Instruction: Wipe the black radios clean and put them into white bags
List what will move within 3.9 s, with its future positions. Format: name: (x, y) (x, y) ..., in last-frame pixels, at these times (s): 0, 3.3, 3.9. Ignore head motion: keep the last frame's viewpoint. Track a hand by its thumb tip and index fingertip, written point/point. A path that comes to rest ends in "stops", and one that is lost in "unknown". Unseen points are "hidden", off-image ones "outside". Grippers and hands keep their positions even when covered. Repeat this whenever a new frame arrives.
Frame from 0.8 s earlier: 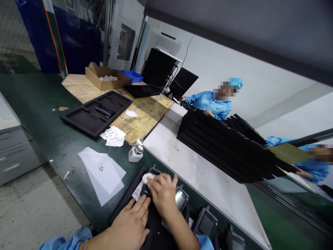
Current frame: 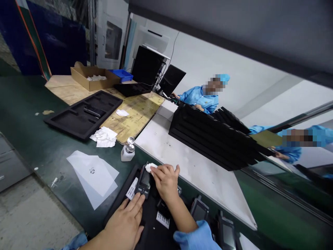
black radio: (144, 183) (151, 246) outside
white translucent bag: (94, 172) (92, 197) (97, 206)
left hand: (143, 225)/(146, 207) (120, 207)/(121, 210) (123, 217)/(122, 223)
right hand: (154, 174)/(151, 172) outside/(165, 236) outside/(156, 243)

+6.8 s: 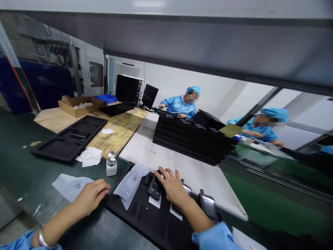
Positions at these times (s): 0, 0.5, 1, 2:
black radio: (156, 185) (149, 212) outside outside
white translucent bag: (72, 187) (75, 191) (78, 225) (85, 236)
left hand: (108, 188)/(111, 192) (92, 201)/(93, 200) (102, 236)/(103, 242) (97, 245)/(108, 218)

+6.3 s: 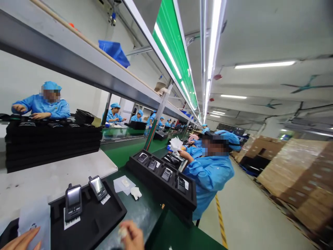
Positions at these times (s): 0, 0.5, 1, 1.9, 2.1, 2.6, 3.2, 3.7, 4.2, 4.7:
stack of white bags: (176, 145) (188, 171) (185, 203) hidden hidden hidden hidden hidden hidden hidden
right hand: (135, 215)/(131, 215) (201, 173)/(187, 171) (182, 200)/(176, 194) unknown

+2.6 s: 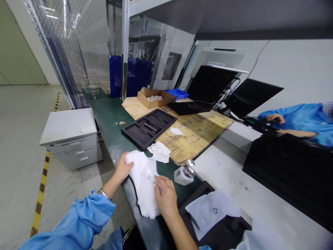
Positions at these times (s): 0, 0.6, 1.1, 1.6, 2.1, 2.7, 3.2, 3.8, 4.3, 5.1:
stack of white bags: (145, 182) (152, 175) (147, 178) (147, 180) (149, 182) (152, 178) stops
white translucent bag: hidden hidden hidden hidden hidden (168, 210) (171, 224) (173, 227) (178, 245) (176, 238)
left hand: (134, 163)/(129, 153) (142, 158)/(133, 148) (143, 157)/(139, 141) (143, 187)/(148, 176) (138, 157)/(137, 162) (164, 203)/(170, 202) (158, 201)/(167, 206) (178, 192)/(188, 201) (175, 246)/outside outside
right hand: (157, 183)/(154, 177) (148, 187)/(147, 172) (154, 179)/(150, 169) (157, 181)/(154, 174) (168, 194)/(167, 184) (170, 218)/(164, 224) (180, 237)/(171, 246) outside outside outside

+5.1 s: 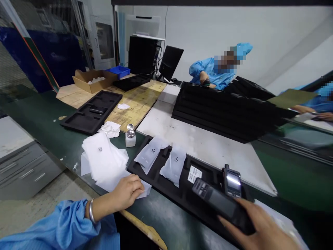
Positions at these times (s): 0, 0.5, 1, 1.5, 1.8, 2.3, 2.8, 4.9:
black radio: (221, 204) (172, 230) (158, 222) (152, 207) (150, 199) (141, 196) hidden hidden
white translucent bag: (125, 185) (127, 194) (129, 198) (126, 189) (129, 189) (146, 200) (186, 177) (205, 178)
left hand: (142, 188)/(143, 193) (152, 202)/(153, 206) (139, 185)/(145, 186) (148, 221)/(157, 188) (154, 221)/(150, 175) (148, 216)/(144, 174) (205, 179)/(197, 149) (142, 193)/(141, 197)
right hand: (222, 215)/(229, 198) (174, 243)/(181, 224) (160, 231)/(163, 211) (150, 215)/(154, 198) (164, 203)/(163, 185) (150, 189)/(148, 197) (258, 186)/(237, 185) unknown

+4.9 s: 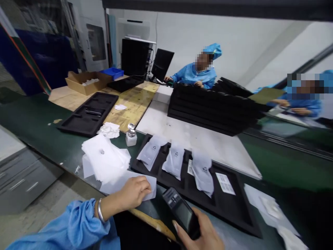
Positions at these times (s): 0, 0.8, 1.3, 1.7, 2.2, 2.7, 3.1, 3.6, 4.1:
white wiping cloth: (289, 238) (289, 238) (289, 238) (289, 238) (289, 238) (289, 238) (297, 236) (219, 230) (183, 216)
black radio: hidden (172, 220) (180, 216) (180, 214) (182, 214) (185, 213) (187, 216) (191, 218) (187, 218)
white translucent bag: (128, 186) (139, 191) (141, 189) (145, 190) (143, 190) (140, 191) (144, 195) (150, 195) (145, 191)
left hand: (149, 189)/(149, 193) (165, 205)/(165, 209) (162, 198)/(163, 204) (166, 201)/(166, 207) (172, 233)/(178, 190) (170, 218)/(180, 190) (171, 218)/(182, 200) (178, 227)/(186, 203) (177, 227)/(186, 204)

